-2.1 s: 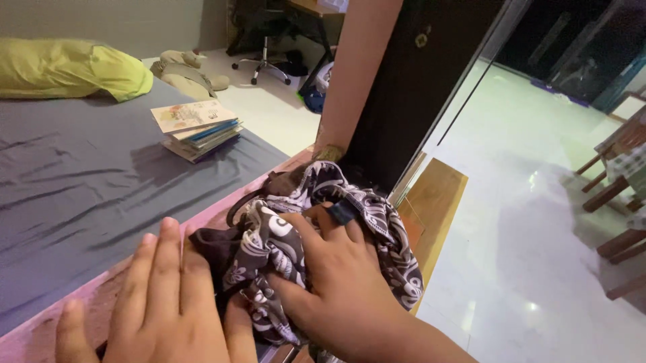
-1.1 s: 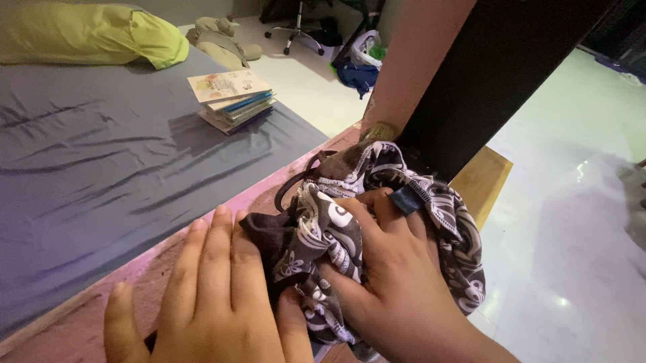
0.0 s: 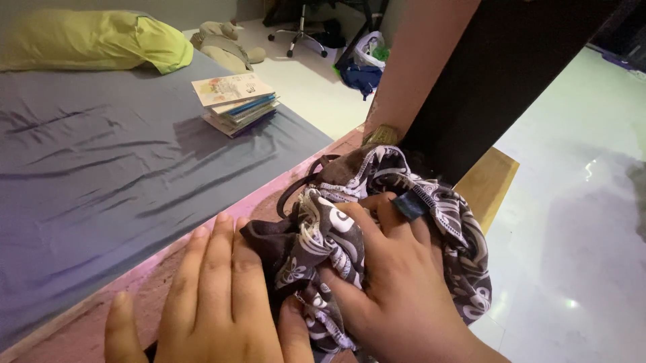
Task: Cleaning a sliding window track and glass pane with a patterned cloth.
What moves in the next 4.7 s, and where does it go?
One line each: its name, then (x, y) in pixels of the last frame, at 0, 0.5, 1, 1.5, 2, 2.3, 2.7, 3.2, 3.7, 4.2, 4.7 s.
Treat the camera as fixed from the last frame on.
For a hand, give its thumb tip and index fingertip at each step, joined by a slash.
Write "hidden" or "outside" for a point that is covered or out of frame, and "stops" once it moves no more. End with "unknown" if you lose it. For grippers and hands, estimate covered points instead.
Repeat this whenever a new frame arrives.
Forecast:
dark cloth with white floral pattern: (353, 240) (354, 242) (353, 242) (356, 239) (359, 244) (345, 266) (393, 212) (363, 257) (348, 273) (404, 195) (396, 213)
left hand: (278, 302)/(235, 247) (285, 309)/(236, 241) (280, 306)/(236, 245) (293, 311)/(234, 237) (296, 315)/(231, 242) (294, 305)/(242, 246) (291, 293)/(229, 246) (309, 293)/(218, 230) (314, 308)/(216, 237) (310, 313)/(223, 246) (333, 319)/(257, 266)
right hand: (328, 278)/(343, 204) (328, 281)/(344, 207) (328, 280)/(343, 204) (333, 275)/(341, 203) (331, 267)/(342, 195) (325, 302)/(342, 216) (373, 229)/(378, 166) (333, 274)/(353, 199) (315, 292)/(324, 204) (385, 205)/(384, 163) (368, 220)/(384, 166)

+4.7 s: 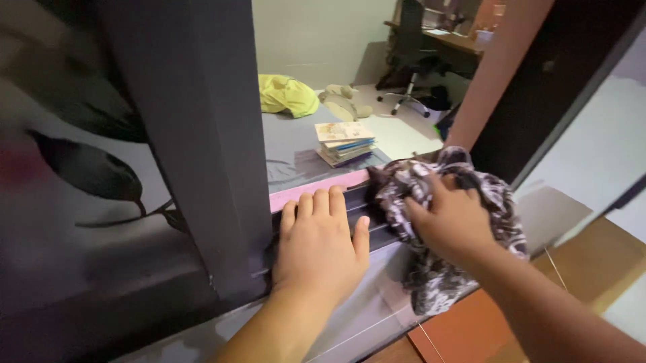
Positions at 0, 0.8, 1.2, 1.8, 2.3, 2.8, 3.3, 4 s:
dark cloth with white floral pattern: (429, 207) (410, 212) (453, 201) (430, 205) (394, 215) (452, 199) (429, 207) (405, 217)
right hand: (407, 205)/(427, 176) (392, 216)/(404, 174) (436, 201)/(442, 167) (411, 203)/(431, 171) (378, 218)/(393, 176) (437, 196)/(448, 169) (412, 206)/(436, 176) (387, 223)/(403, 177)

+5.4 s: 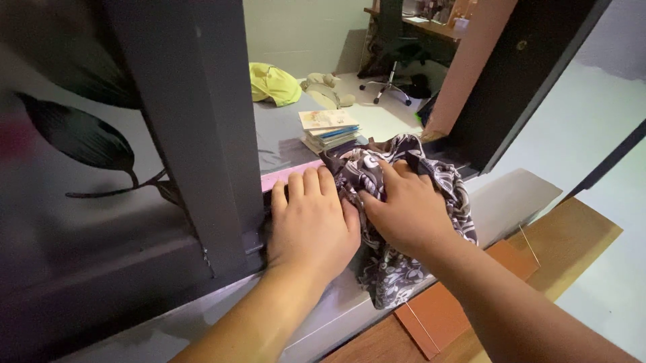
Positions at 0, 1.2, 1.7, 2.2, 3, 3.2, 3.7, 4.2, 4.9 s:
dark cloth with white floral pattern: (383, 194) (418, 175) (390, 188) (393, 186) (405, 184) (407, 184) (411, 185) (413, 184) (385, 195)
left hand: (347, 204)/(321, 173) (337, 198)/(311, 168) (354, 195)/(326, 167) (353, 192)/(325, 162) (338, 213)/(314, 175) (340, 212)/(317, 179) (343, 205)/(321, 176) (348, 209)/(321, 173) (348, 205)/(326, 173)
right hand: (361, 196)/(380, 158) (404, 175)/(420, 155) (371, 189)/(387, 152) (373, 190)/(390, 152) (385, 199)/(404, 165) (386, 204)/(403, 167) (392, 203)/(403, 167) (392, 200)/(402, 163) (363, 201)/(385, 162)

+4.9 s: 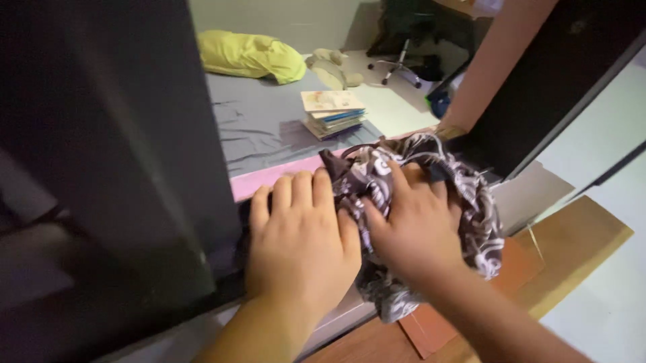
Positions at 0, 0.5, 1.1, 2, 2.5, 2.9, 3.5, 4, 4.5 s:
dark cloth with white floral pattern: (390, 200) (431, 188) (433, 186) (407, 204) (410, 198) (391, 203) (446, 179) (387, 204) (389, 207)
left hand: (345, 214)/(320, 173) (350, 219)/(322, 174) (348, 220)/(322, 174) (349, 221)/(319, 178) (345, 219)/(316, 176) (348, 214)/(318, 178) (349, 219)/(317, 174) (343, 225)/(311, 181) (342, 223)/(310, 182)
right hand: (363, 205)/(392, 160) (409, 186)/(430, 142) (410, 184)/(433, 143) (385, 205)/(409, 159) (387, 196)/(410, 155) (368, 207)/(393, 155) (426, 178)/(443, 160) (362, 202)/(383, 188) (363, 204)/(377, 176)

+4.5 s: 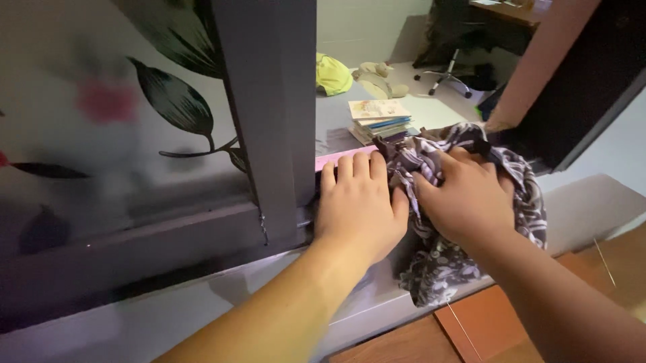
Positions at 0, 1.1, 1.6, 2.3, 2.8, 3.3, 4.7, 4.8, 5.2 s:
dark cloth with white floral pattern: (439, 184) (465, 171) (469, 173) (493, 164) (434, 179) (437, 181) (447, 179) (461, 172) (492, 162)
right hand: (416, 179)/(429, 158) (443, 168)/(461, 155) (447, 167)/(456, 166) (473, 157)/(485, 157) (409, 172)/(428, 166) (412, 175)/(429, 163) (421, 173)/(439, 168) (439, 166)/(454, 161) (472, 157)/(483, 153)

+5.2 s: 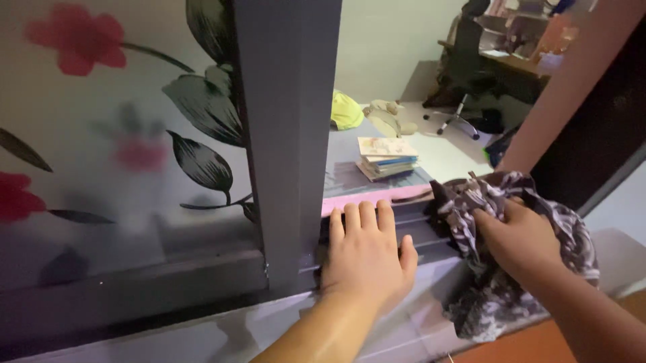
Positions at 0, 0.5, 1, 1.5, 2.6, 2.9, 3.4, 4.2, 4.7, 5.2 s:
dark cloth with white floral pattern: (499, 220) (435, 235) (461, 230) (478, 225) (503, 222) (454, 234) (468, 233) (442, 242) (476, 236) (486, 235)
left hand: (409, 242)/(378, 201) (400, 264)/(370, 206) (409, 254)/(373, 206) (409, 255)/(375, 203) (416, 254)/(382, 203) (415, 257)/(378, 203) (416, 251)/(381, 200) (409, 265)/(379, 206) (418, 255)/(384, 206) (422, 263)/(384, 203)
right hand: (479, 214)/(490, 210) (409, 228)/(429, 222) (439, 225)/(459, 213) (459, 223)/(480, 215) (488, 220)/(506, 214) (435, 230)/(459, 219) (451, 229)/(467, 210) (422, 239)/(449, 206) (456, 233)/(477, 201) (466, 232)/(490, 210)

